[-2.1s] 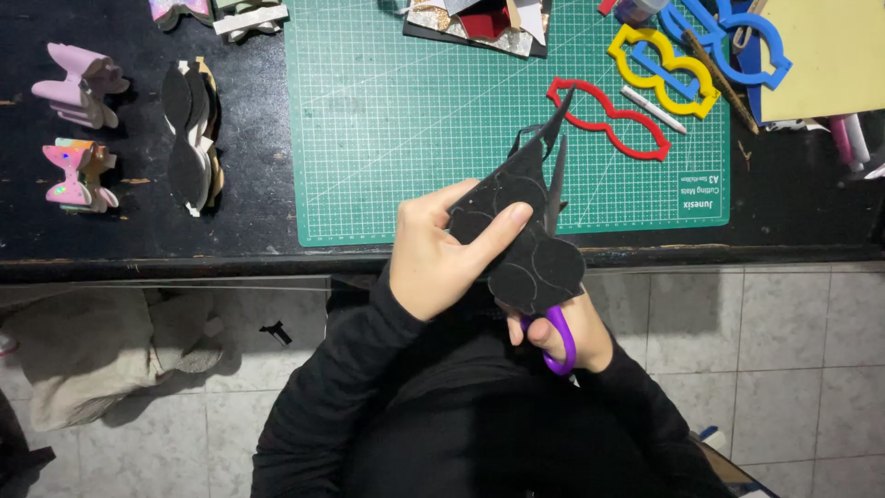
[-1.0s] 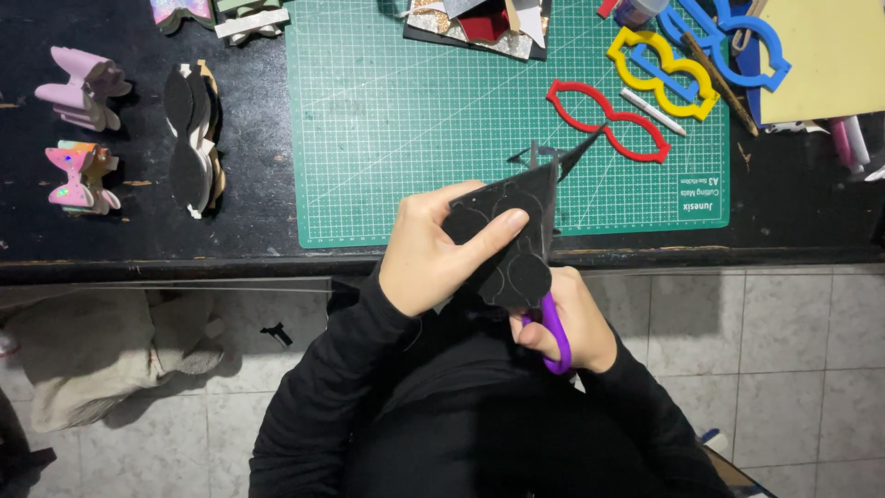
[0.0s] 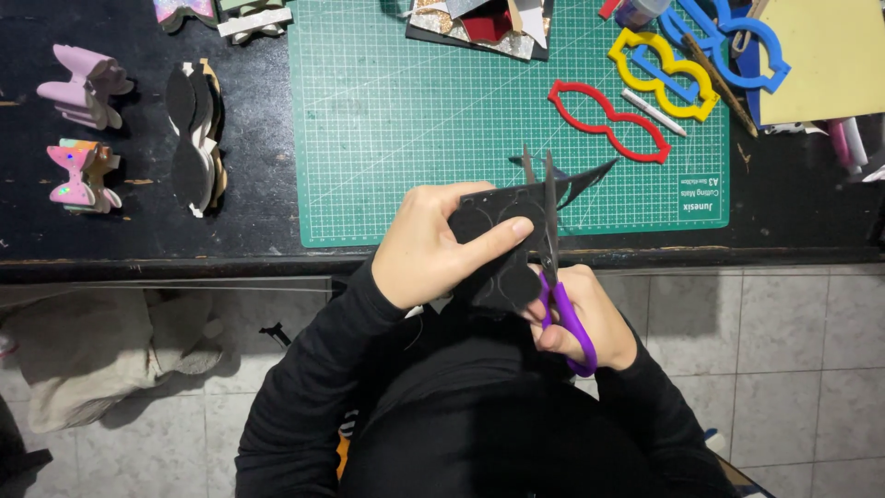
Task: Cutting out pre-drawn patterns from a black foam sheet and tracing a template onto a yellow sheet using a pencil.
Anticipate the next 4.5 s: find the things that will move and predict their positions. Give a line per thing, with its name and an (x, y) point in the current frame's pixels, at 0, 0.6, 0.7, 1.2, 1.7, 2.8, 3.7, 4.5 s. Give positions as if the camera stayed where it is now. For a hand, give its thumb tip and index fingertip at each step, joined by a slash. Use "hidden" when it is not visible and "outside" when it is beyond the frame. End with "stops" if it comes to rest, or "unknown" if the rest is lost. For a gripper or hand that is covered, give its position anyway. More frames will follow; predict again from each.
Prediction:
purple-handled scissors: (549, 266) (550, 263) (551, 263) (552, 266) (557, 269) (556, 264) (545, 254) (673, 193)
black foam sheet with traced patterns: (498, 249) (495, 259) (493, 260) (486, 269) (482, 280) (511, 256) (509, 259) (387, 259)
left hand: (523, 228)/(516, 224) (523, 236)/(519, 222) (521, 236)/(518, 222) (520, 247)/(511, 236) (525, 260)/(519, 244) (521, 223)/(503, 234) (511, 220)/(500, 232) (366, 213)/(388, 218)
right hand: (546, 339)/(551, 317) (555, 338)/(548, 312) (556, 339)/(552, 315) (569, 359)/(566, 322) (581, 361)/(577, 314) (558, 341)/(546, 318) (520, 320)/(513, 299) (620, 208)/(643, 216)

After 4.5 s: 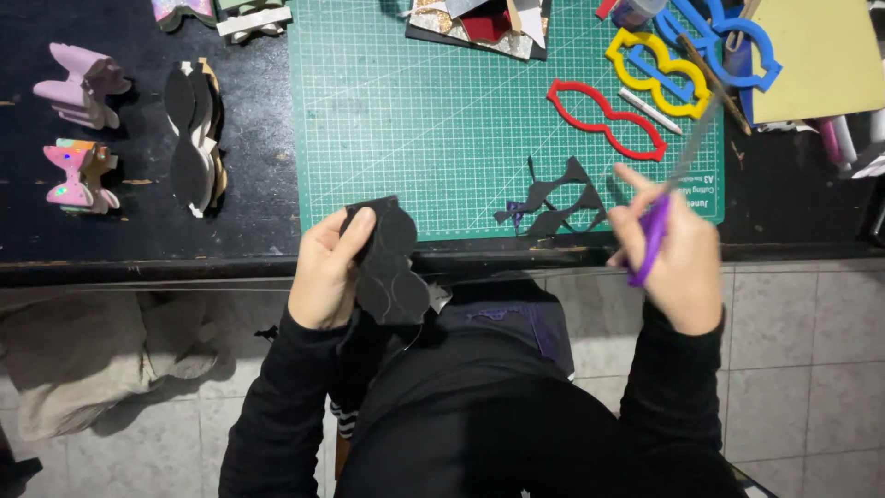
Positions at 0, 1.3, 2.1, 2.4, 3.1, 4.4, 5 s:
purple-handled scissors: (668, 194) (628, 178) (568, 287) (529, 282) (524, 275) stops
black foam sheet with traced patterns: (387, 260) (499, 176) (484, 155) (502, 159) (507, 161) (513, 166) (502, 174)
left hand: (366, 214)/(388, 220) (477, 279)/(481, 193) (479, 224)/(462, 170) (493, 230)/(475, 165) (495, 232)/(475, 161) (513, 234)/(495, 248) (512, 238)/(485, 260)
right hand: (617, 208)/(639, 217) (543, 205)/(581, 207) (568, 356)/(558, 314) (514, 356)/(519, 312) (513, 348)/(514, 306) (521, 349)/(519, 310) (514, 349)/(510, 314)

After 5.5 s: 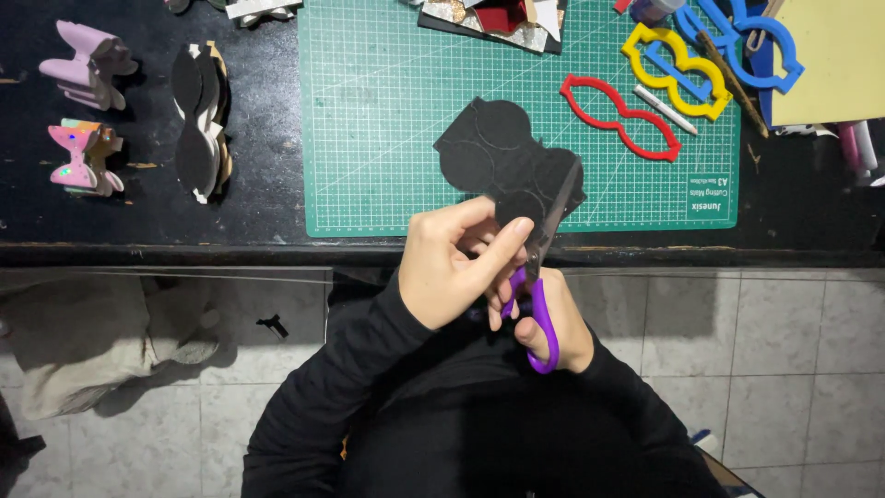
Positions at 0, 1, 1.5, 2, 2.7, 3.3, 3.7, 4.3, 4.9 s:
purple-handled scissors: (535, 263) (539, 250) (545, 255) (552, 249) (558, 258) (559, 258) (564, 262) stops
black foam sheet with traced patterns: (507, 165) (518, 156) (526, 152) (546, 152) (554, 163) (558, 173) (563, 177) (574, 180) (571, 186)
left hand: (523, 226)/(497, 250) (519, 219)/(500, 175) (517, 217)/(507, 133) (525, 218)/(498, 114) (522, 220)/(514, 110) (526, 224)/(517, 110) (524, 225)/(526, 113) (527, 224)/(549, 113) (531, 230)/(553, 120)
right hand: (525, 334)/(505, 304) (527, 325)/(518, 290) (533, 324)/(534, 302) (547, 323)/(537, 296) (549, 330)/(556, 305) (559, 334)/(555, 301) (563, 341)/(575, 305) (573, 342)/(568, 294) (584, 338)/(590, 301)

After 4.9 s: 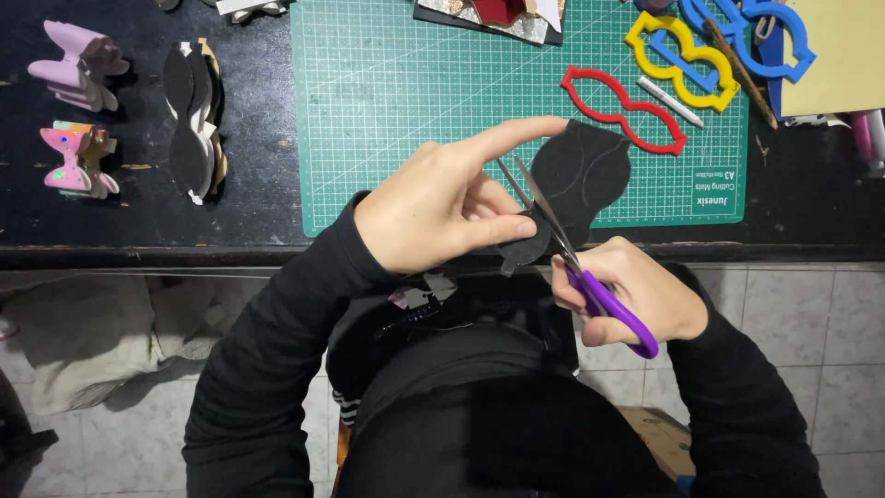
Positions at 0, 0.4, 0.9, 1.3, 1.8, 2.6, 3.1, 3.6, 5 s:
purple-handled scissors: (573, 261) (574, 262) (565, 258) (551, 255) (549, 255) (549, 257) (553, 247) (551, 244) (564, 245)
left hand: (532, 230)/(556, 117) (530, 233)/(558, 125) (537, 207)/(532, 148) (533, 203)/(529, 202) (531, 214)/(534, 207) (535, 196)/(526, 186) (540, 201)/(523, 207) (540, 203)/(512, 217) (542, 211)/(514, 223)
right hand: (585, 341)/(594, 303) (585, 346)/(600, 307) (563, 351)/(565, 310) (539, 329)/(542, 300) (535, 333)/(531, 294) (521, 322)/(543, 301) (533, 324)/(536, 290) (539, 319)/(519, 287) (561, 322)/(539, 289)

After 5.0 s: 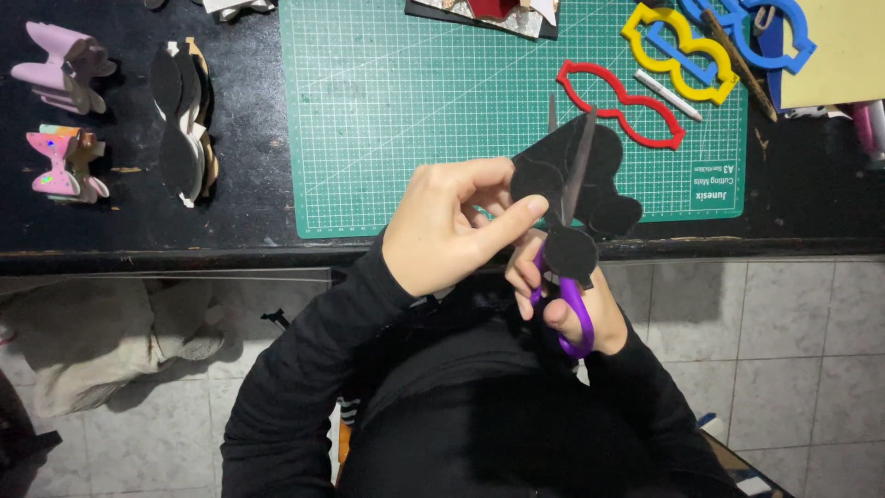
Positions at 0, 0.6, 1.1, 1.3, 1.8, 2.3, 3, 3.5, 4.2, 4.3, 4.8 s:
purple-handled scissors: (561, 238) (562, 242) (564, 241) (562, 241) (564, 239) (564, 241) (565, 240) (569, 243) (545, 228) (539, 224) (524, 195)
black foam sheet with traced patterns: (575, 180) (575, 176) (574, 187) (571, 189) (571, 194) (564, 198) (552, 210) (550, 212) (559, 187) (557, 181) (506, 146)
left hand: (537, 205)/(509, 217) (534, 192)/(535, 196) (533, 199)/(522, 213) (532, 197)/(514, 216) (539, 200)/(524, 201) (530, 203)/(516, 208) (534, 200)/(523, 206) (533, 203)/(521, 206) (530, 192)/(530, 208) (526, 189)/(525, 205) (495, 169)/(502, 180)
right hand: (559, 318)/(538, 283) (552, 315)/(543, 286) (562, 311)/(533, 286) (554, 315)/(547, 292) (565, 316)/(535, 282) (560, 320)/(562, 296) (572, 334)/(560, 287) (565, 333)/(581, 294) (537, 309)/(511, 279) (536, 300)/(503, 268) (495, 253)/(494, 238)

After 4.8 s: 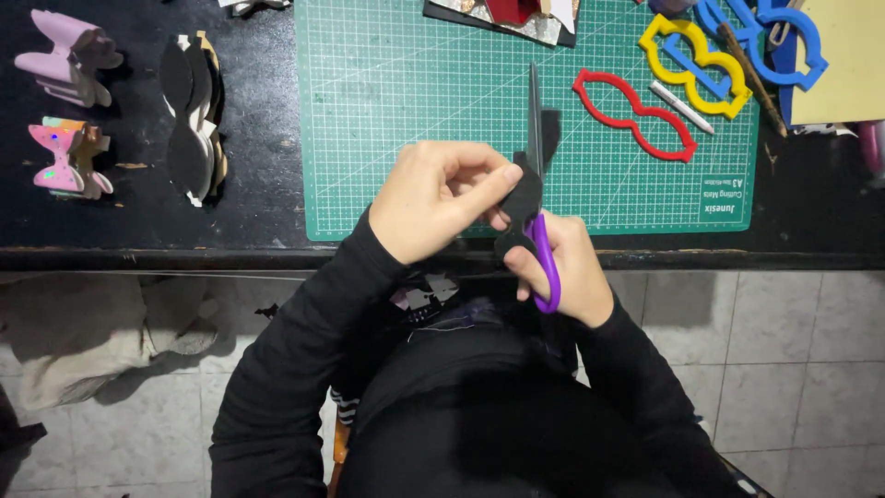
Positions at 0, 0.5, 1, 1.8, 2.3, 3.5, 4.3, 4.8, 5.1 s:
purple-handled scissors: (536, 201) (617, 193) (632, 194) (639, 196) (647, 210) (641, 179) (560, 240) stops
black foam sheet with traced patterns: (549, 142) (549, 142) (549, 142) (549, 142) (506, 167) (561, 141) (565, 116) stops
black foam bow cutout: (519, 205) (446, 175) (200, 90) (181, 109) stops
left hand: (514, 174)/(518, 185) (435, 155)/(437, 153) (154, 62)/(156, 58) (476, 101)/(472, 69) (530, 125)/(543, 124) (546, 191)/(531, 185) (551, 188)/(529, 192) (554, 193)/(528, 199) (556, 193)/(531, 200)
right hand: (508, 257)/(503, 242) (606, 243)/(586, 239) (622, 248)/(600, 240) (610, 235)/(599, 239) (613, 243)/(605, 250) (575, 204)/(580, 193) (539, 325)/(534, 276) (539, 324)/(543, 284) (537, 320)/(546, 290)

